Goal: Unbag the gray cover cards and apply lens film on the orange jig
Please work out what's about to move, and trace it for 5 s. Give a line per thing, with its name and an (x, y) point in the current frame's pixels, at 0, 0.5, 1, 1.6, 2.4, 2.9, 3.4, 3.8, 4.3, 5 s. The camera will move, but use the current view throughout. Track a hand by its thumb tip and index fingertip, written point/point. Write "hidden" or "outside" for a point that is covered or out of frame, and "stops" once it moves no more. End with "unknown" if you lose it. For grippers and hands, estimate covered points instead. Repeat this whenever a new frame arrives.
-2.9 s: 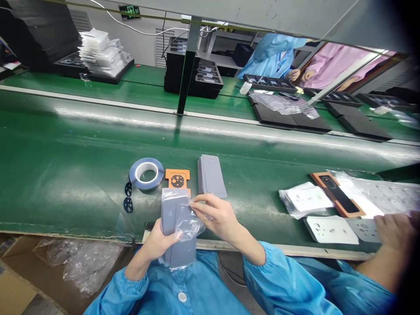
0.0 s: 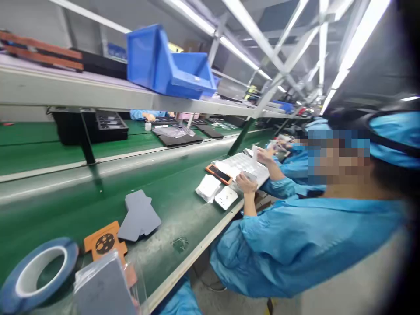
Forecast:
bunch of empty clear plastic bags: hidden hidden outside (159, 301) outside outside (163, 245) (156, 211) (154, 277) outside
gray cover card: hidden hidden hidden outside outside outside (150, 260) (145, 213) stops

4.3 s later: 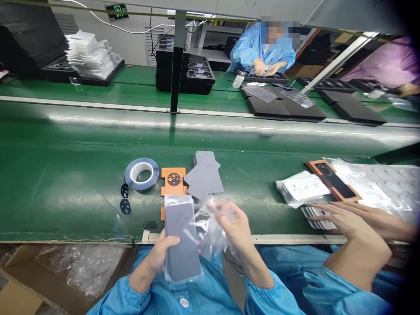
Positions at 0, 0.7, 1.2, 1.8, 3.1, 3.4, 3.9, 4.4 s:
stack of bagged gray cover cards: (181, 238) (173, 243) (178, 252) (169, 251) (179, 241) (175, 243) (175, 250) (175, 256)
bunch of empty clear plastic bags: (211, 229) (216, 275) (222, 266) (226, 180) (220, 253) (219, 264) (224, 270) (230, 222)
gray cover card: (182, 242) (190, 266) (195, 267) (202, 178) stops
gray cover card: hidden hidden hidden hidden (190, 252) (190, 264) (192, 267) (201, 227)
left hand: (183, 238)/(188, 230) (185, 250)/(182, 232) (190, 267)/(186, 241) (175, 263)/(176, 243) (191, 250)/(189, 234) (186, 245)/(183, 227) (188, 262)/(184, 239) (183, 268)/(182, 240)
right hand: (213, 215)/(217, 216) (199, 242)/(210, 254) (203, 238)/(202, 243) (215, 160)/(219, 167) (211, 225)/(207, 231) (201, 234)/(204, 244) (202, 244)/(205, 248) (215, 195)/(215, 200)

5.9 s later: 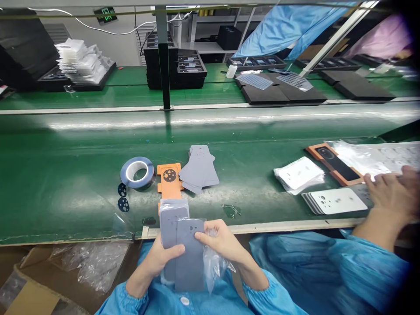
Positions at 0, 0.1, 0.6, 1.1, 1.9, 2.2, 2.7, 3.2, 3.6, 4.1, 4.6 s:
stack of bagged gray cover cards: (171, 236) (169, 235) (172, 245) (165, 243) (178, 230) (179, 240) (174, 247) (173, 248) (168, 243) (165, 239) (180, 232)
bunch of empty clear plastic bags: (215, 264) (215, 267) (217, 253) (221, 168) (207, 234) (212, 249) (212, 267) (219, 206) (211, 214) (223, 164) (206, 227)
gray cover card: (190, 255) (188, 257) (191, 257) (197, 170) (197, 169) (197, 169) (197, 169) (197, 169) (197, 169) hidden hidden
gray cover card: hidden hidden hidden hidden (180, 233) (190, 245) (189, 256) (192, 244) (185, 229) (196, 169) (196, 168)
left hand: (184, 249)/(182, 227) (182, 246)/(179, 228) (184, 258)/(182, 233) (172, 252)/(174, 238) (180, 229)/(181, 220) (189, 244)/(187, 225) (186, 254)/(184, 234) (183, 262)/(182, 237) (176, 255)/(176, 231) (173, 248)/(174, 234) (188, 243)/(187, 225)
right hand: (198, 231)/(200, 239) (193, 237)/(198, 247) (194, 228)/(196, 233) (207, 152)/(210, 157) (212, 219)/(211, 215) (203, 223)/(202, 221) (195, 243)/(204, 250) (203, 187)/(205, 192) (188, 196)/(192, 200) (210, 148)/(214, 151) (195, 212)/(201, 213)

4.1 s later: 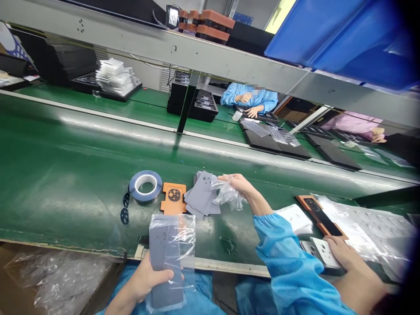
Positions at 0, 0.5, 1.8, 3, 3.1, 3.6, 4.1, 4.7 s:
stack of bagged gray cover cards: (165, 262) (182, 256) (169, 261) (166, 259) (166, 255) (181, 259) (180, 265) (175, 272)
bunch of empty clear plastic bags: (229, 194) (211, 256) (209, 302) (226, 197) (231, 204) (219, 268) (220, 296) (223, 302)
gray cover card: hidden (182, 260) (182, 287) (202, 193) stops
gray cover card: hidden hidden hidden hidden hidden (186, 265) (191, 284) (193, 288)
left hand: (174, 274)/(174, 258) (192, 270)/(189, 250) (184, 266)/(181, 253) (174, 261)/(171, 246) (175, 257)/(171, 243) (186, 254)/(186, 247) (189, 266)/(188, 252) (188, 279)/(186, 257)
right hand: (220, 177)/(222, 181) (201, 238)/(207, 240) (195, 266)/(199, 275) (222, 180)/(222, 179) (226, 187)/(225, 185) (217, 247)/(222, 250) (202, 258)/(201, 264) (200, 267)/(204, 276)

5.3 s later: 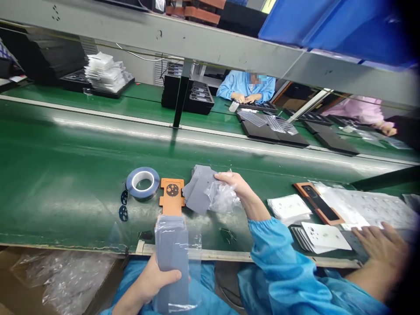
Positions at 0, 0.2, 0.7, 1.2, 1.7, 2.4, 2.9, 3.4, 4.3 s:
stack of bagged gray cover cards: (172, 262) (167, 256) (179, 249) (178, 254) (174, 266) (167, 260) (178, 251) (180, 260) (175, 269)
bunch of empty clear plastic bags: (224, 197) (223, 194) (209, 251) (219, 278) (219, 303) (223, 197) (211, 261) (223, 280) (223, 262)
gray cover card: hidden hidden (181, 254) (187, 277) (187, 279) (200, 188) stops
gray cover card: hidden hidden hidden hidden hidden hidden (181, 255) (192, 277) (197, 257)
left hand: (182, 274)/(180, 258) (177, 263)/(175, 250) (184, 248)/(185, 237) (192, 269)/(188, 246) (186, 275)/(184, 253) (179, 271)/(178, 257) (190, 260)/(190, 248) (193, 268)/(188, 247) (188, 285)/(185, 260)
right hand: (213, 177)/(216, 182) (216, 174)/(218, 174) (202, 233)/(207, 236) (203, 246)/(201, 248) (197, 267)/(198, 274) (213, 176)/(217, 180) (200, 236)/(203, 234) (210, 249)/(207, 244) (210, 224)/(211, 230)

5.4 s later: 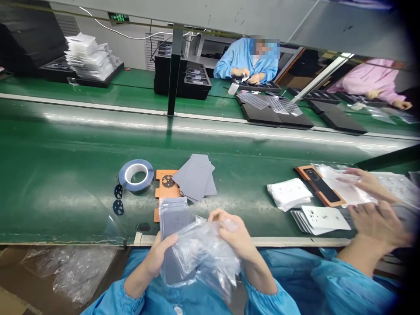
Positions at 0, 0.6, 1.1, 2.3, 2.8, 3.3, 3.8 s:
stack of bagged gray cover cards: (177, 241) (176, 249) (177, 260) (172, 252) (182, 251) (176, 248) (173, 244)
bunch of empty clear plastic bags: (211, 255) (214, 267) (219, 287) (227, 216) (217, 268) (217, 265) (210, 262)
gray cover card: (179, 247) (188, 265) (185, 271) (195, 178) stops
left hand: (182, 237)/(184, 231) (189, 253)/(186, 235) (187, 267)/(187, 250) (184, 260)/(184, 251) (192, 259)/(188, 242) (182, 249)/(186, 244) (177, 239)/(181, 235)
right hand: (209, 230)/(221, 234) (198, 237)/(201, 241) (198, 261)/(197, 264) (213, 191)/(212, 187) (203, 247)/(204, 241) (215, 236)/(215, 238) (203, 234)/(200, 236)

